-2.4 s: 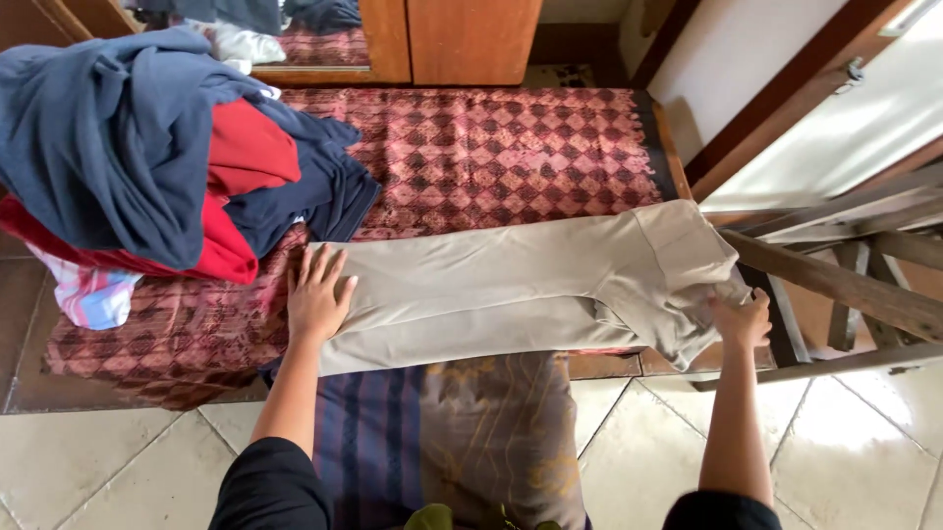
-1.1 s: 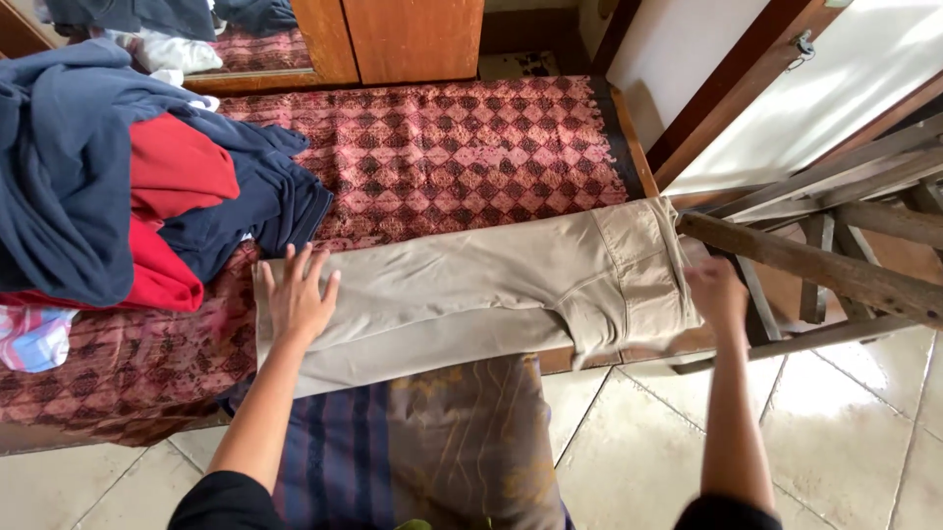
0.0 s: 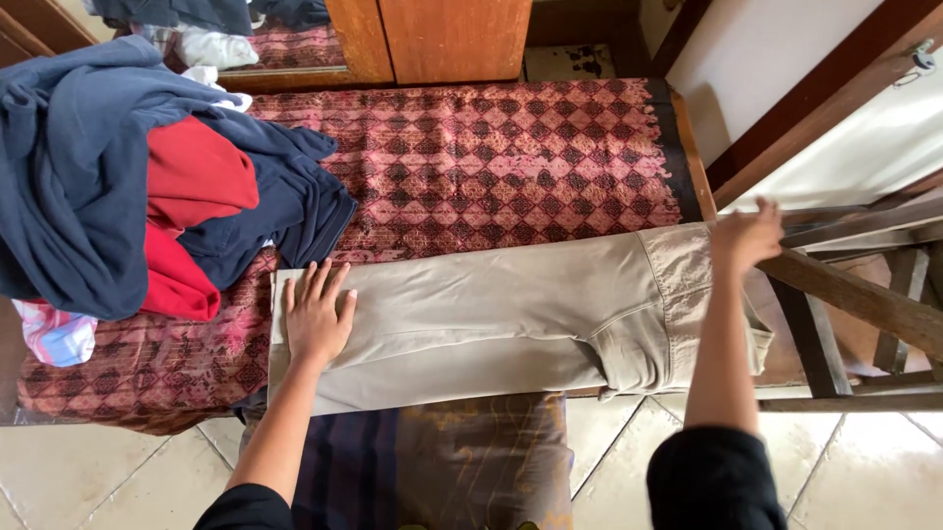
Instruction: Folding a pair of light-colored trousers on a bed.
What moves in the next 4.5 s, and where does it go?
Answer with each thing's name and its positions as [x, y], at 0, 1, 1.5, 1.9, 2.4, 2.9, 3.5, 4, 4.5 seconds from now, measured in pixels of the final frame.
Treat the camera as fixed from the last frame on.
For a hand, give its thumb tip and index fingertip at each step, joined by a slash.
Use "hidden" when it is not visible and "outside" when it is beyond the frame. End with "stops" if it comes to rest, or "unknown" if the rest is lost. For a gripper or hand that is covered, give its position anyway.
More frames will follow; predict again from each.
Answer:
left hand: [354, 293]/[347, 263] [348, 287]/[347, 262] [304, 257]/[292, 260] [284, 246]/[277, 249] [291, 309]/[277, 319] [447, 285]/[435, 255] [303, 299]/[289, 268] [313, 303]/[301, 267] [421, 289]/[414, 254]
right hand: [731, 220]/[744, 213] [703, 239]/[723, 216] [656, 255]/[671, 236] [656, 253]/[672, 234] [656, 254]/[669, 225] [518, 264]/[530, 232] [438, 275]/[466, 246] [563, 277]/[577, 248] [596, 274]/[609, 244]

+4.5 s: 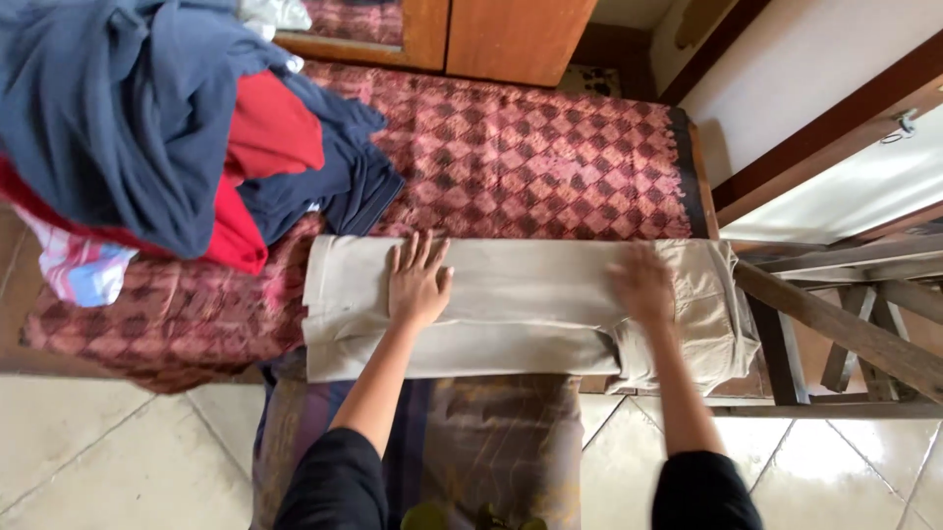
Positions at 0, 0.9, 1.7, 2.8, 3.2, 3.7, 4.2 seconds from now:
beige trousers: [528, 309] [532, 304] [527, 303] [531, 305] [521, 289] [529, 303] [530, 301]
left hand: [452, 266]/[447, 233] [449, 267]/[446, 234] [442, 270]/[438, 239] [365, 270]/[360, 240] [537, 345]/[537, 330] [612, 367]/[632, 367] [633, 301]/[638, 299]
right hand: [606, 268]/[617, 243] [671, 255]/[697, 241] [645, 279]/[655, 256] [633, 294]/[649, 269] [716, 357]/[725, 365] [749, 394]/[753, 391] [789, 319]/[779, 314]

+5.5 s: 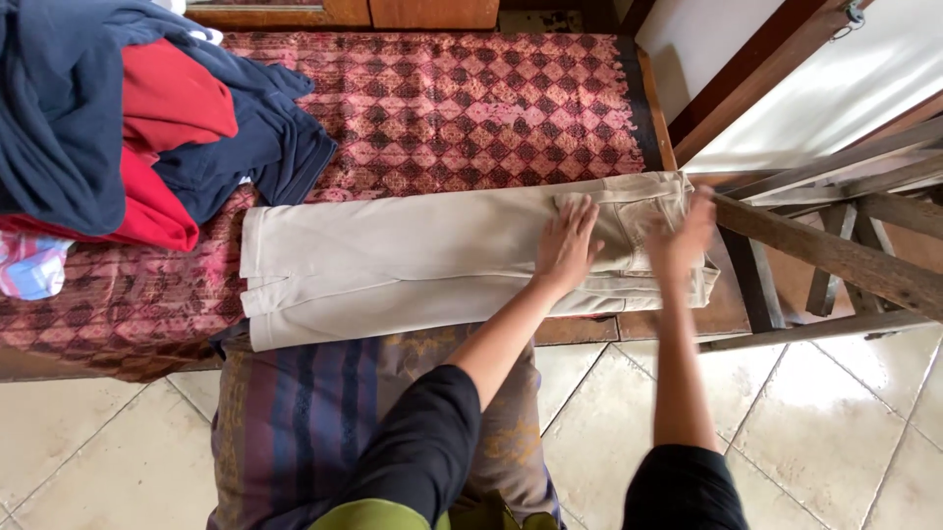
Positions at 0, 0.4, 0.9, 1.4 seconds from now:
left hand: [599, 243]/[589, 204] [593, 271]/[580, 227] [593, 271]/[581, 228] [543, 250]/[530, 223]
right hand: [658, 218]/[697, 192] [633, 229]/[639, 204] [636, 212]/[656, 188] [581, 216]/[594, 197]

